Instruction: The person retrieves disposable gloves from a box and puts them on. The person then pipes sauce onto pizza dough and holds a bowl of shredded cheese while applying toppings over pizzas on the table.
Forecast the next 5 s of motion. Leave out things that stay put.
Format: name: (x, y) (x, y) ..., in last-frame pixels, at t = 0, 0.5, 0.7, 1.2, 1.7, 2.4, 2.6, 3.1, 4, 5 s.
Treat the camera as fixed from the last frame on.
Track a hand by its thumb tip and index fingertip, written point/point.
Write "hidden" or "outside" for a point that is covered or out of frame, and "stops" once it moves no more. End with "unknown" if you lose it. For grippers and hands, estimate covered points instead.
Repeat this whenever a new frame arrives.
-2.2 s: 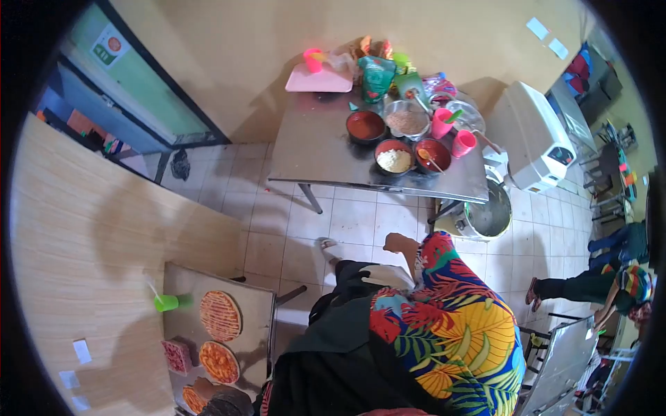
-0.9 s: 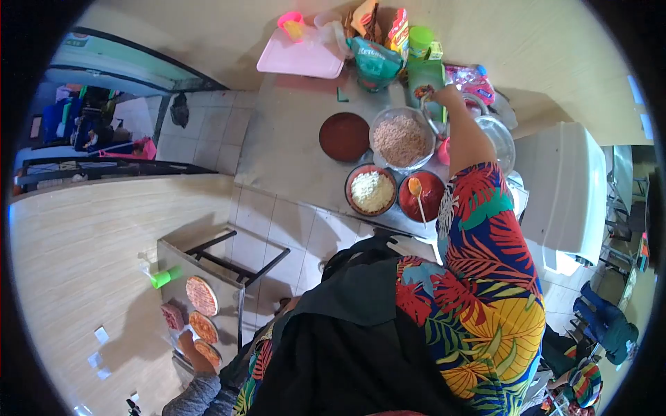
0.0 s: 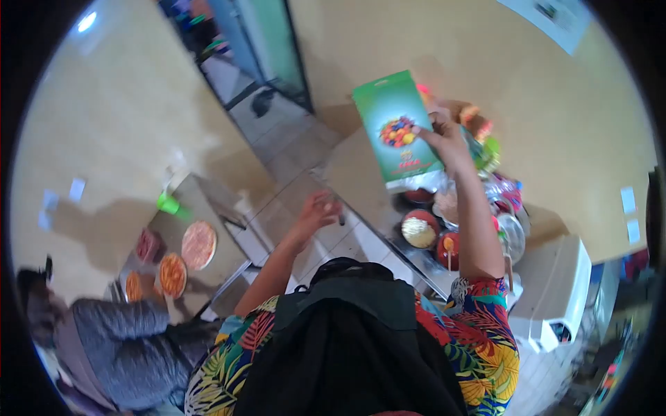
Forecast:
green cardboard glove box: (396, 129) (176, 228) (155, 244) (145, 240) (138, 233) (138, 246) (139, 252) (151, 257) (153, 263) (163, 243)
left hand: (328, 208)/(326, 193) (202, 249)/(177, 233) (184, 263)/(167, 252) (181, 260)/(154, 254) (165, 262)/(142, 251) (170, 271)/(143, 263) (180, 280)/(149, 267) (183, 283)/(156, 275) (191, 287)/(161, 271) (187, 263)/(167, 258)
right hand: (414, 131)/(418, 128) (222, 222)/(211, 200) (205, 245)/(194, 235) (177, 262)/(172, 259) (181, 265)/(174, 257) (173, 273)/(162, 273) (175, 281)/(164, 280) (182, 312)/(171, 312) (187, 301)/(176, 298) (193, 321)/(190, 321)

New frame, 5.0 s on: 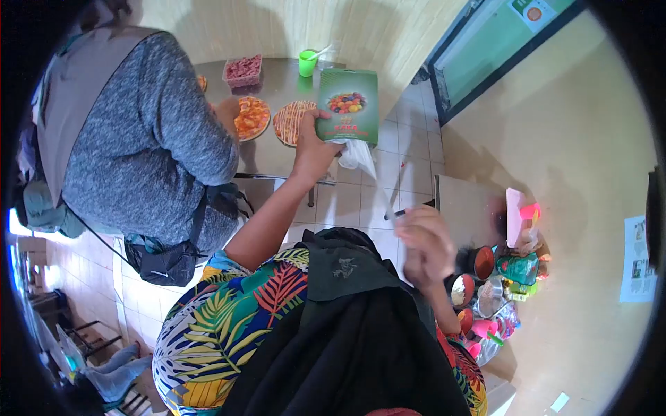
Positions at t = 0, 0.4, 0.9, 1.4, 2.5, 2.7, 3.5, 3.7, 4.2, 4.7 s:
green cardboard glove box: (348, 106) (411, 127) (465, 142) (433, 122) (456, 164) (445, 168) (472, 187) (487, 195) (504, 207) (509, 218)
clear disposable plastic glove: (396, 192) (494, 225) (503, 239) (485, 199) (511, 230) (511, 244) (507, 277) (514, 278) stops
left hand: (344, 145)/(328, 119) (399, 159)/(390, 131) (451, 174)/(447, 146) (424, 154)/(416, 128) (444, 186)/(441, 163) (435, 191)/(430, 169) (457, 207)/(460, 184) (473, 216)/(476, 193) (490, 231)/(494, 207) (493, 238)/(499, 215)
right hand: (397, 238)/(400, 237) (521, 249)/(515, 243) (513, 236)/(514, 228) (507, 217)/(506, 212) (530, 245)/(527, 240) (524, 257)/(522, 255) (522, 283)/(524, 288) (531, 278)/(537, 279) (513, 264)/(522, 254) (509, 276)/(517, 270)

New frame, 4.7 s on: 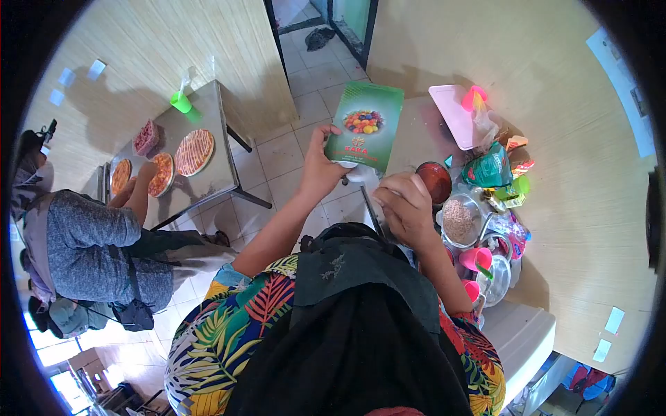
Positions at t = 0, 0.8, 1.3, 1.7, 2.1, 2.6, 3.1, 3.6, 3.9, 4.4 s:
green cardboard glove box: (364, 126) (378, 140) (390, 155) (309, 164) (255, 224) (234, 242) (216, 216) (183, 183) (185, 182) (200, 245)
left hand: (356, 162)/(340, 133) (355, 164)/(367, 134) (330, 167)/(347, 144) (291, 175)/(299, 129) (261, 213)/(269, 200) (235, 227)/(247, 221) (213, 215)/(209, 202) (189, 191)/(179, 178) (193, 193)/(183, 179) (197, 248)/(202, 239)
right hand: (382, 204)/(379, 193) (414, 188)/(420, 156) (368, 184)/(370, 160) (313, 203)/(332, 185) (258, 267)/(261, 256) (235, 274)/(234, 263) (221, 250)/(209, 251) (198, 218)/(187, 200) (199, 210)/(191, 195) (209, 249)/(213, 231)

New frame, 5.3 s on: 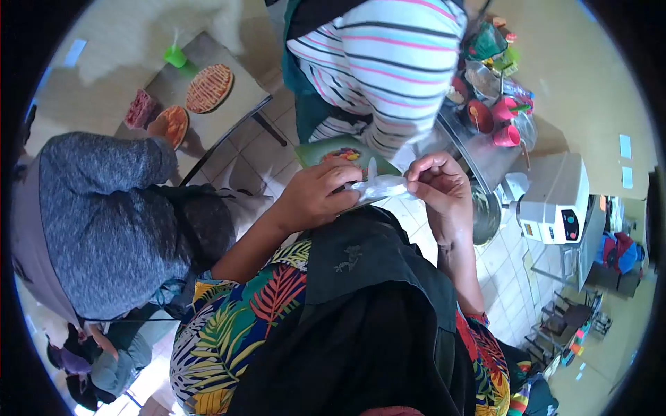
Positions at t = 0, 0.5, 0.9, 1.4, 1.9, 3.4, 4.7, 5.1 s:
green cardboard glove box: (346, 163) (392, 207) (424, 251) (414, 242) (415, 220) (412, 221) (404, 239) (420, 253)
left hand: (351, 200)/(352, 194) (382, 229)/(403, 229) (405, 259)/(432, 261) (401, 254)/(412, 209) (400, 228)/(423, 203) (407, 229)/(426, 216) (382, 245)/(398, 225) (400, 273)/(435, 227)
right hand: (408, 187)/(418, 168) (432, 220)/(432, 207) (452, 218)/(450, 212) (460, 236)/(460, 231) (453, 254)/(463, 229) (427, 306)/(434, 291) (448, 272)/(457, 246) (447, 252)/(450, 231)

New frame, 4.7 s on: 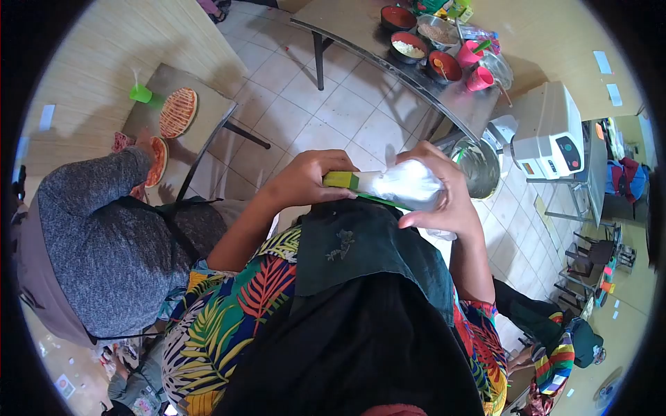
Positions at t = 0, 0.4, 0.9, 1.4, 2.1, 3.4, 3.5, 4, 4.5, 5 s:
green cardboard glove box: (364, 187) (370, 190) (358, 164) (358, 168) (355, 166) (279, 81) (267, 73) outside outside outside
clear disposable plastic glove: hidden hidden hidden hidden (430, 138) (344, 86) (330, 72) (345, 5) (359, 16) outside
left hand: (344, 198)/(355, 176) (357, 216)/(377, 160) (355, 173)/(355, 125) (360, 179)/(372, 128) (345, 173)/(340, 158) (285, 74)/(281, 44) (272, 62)/(269, 36) (253, 17)/(244, 10) outside outside
right hand: (400, 199)/(402, 169) (395, 179)/(395, 159) (431, 170)/(450, 123) (402, 165)/(395, 150) (479, 139)/(487, 132) (291, 73)/(283, 66) (277, 62)/(269, 56) outside outside outside

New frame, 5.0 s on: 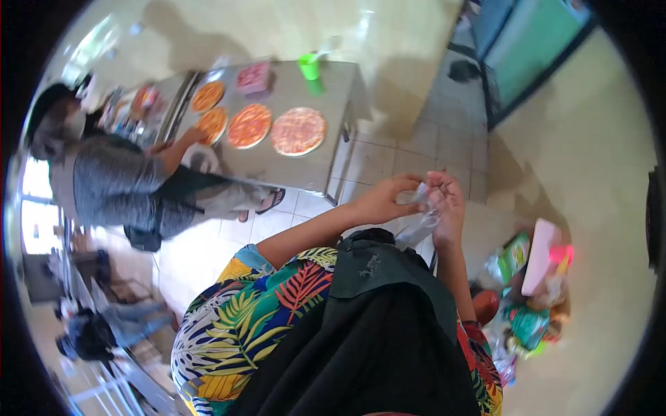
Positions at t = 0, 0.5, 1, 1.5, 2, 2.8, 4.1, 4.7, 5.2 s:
clear disposable plastic glove: (419, 216) (251, 205) (228, 196) (219, 171) (200, 142) (191, 151) (211, 159) (283, 212) (382, 305)
left hand: (421, 210)/(424, 185) (239, 198)/(248, 199) (230, 178)/(232, 178) (223, 158)/(217, 161) (191, 164)/(196, 150) (198, 185)/(206, 163) (200, 203)/(213, 179) (214, 223)/(227, 220) (277, 243)/(296, 245)
right hand: (440, 191)/(433, 178) (257, 172)/(259, 154) (225, 176)/(233, 172) (223, 142)/(227, 145) (217, 151)/(222, 148) (198, 158)/(197, 145) (221, 136)/(231, 125) (293, 192)/(288, 190) (399, 302)/(399, 298)

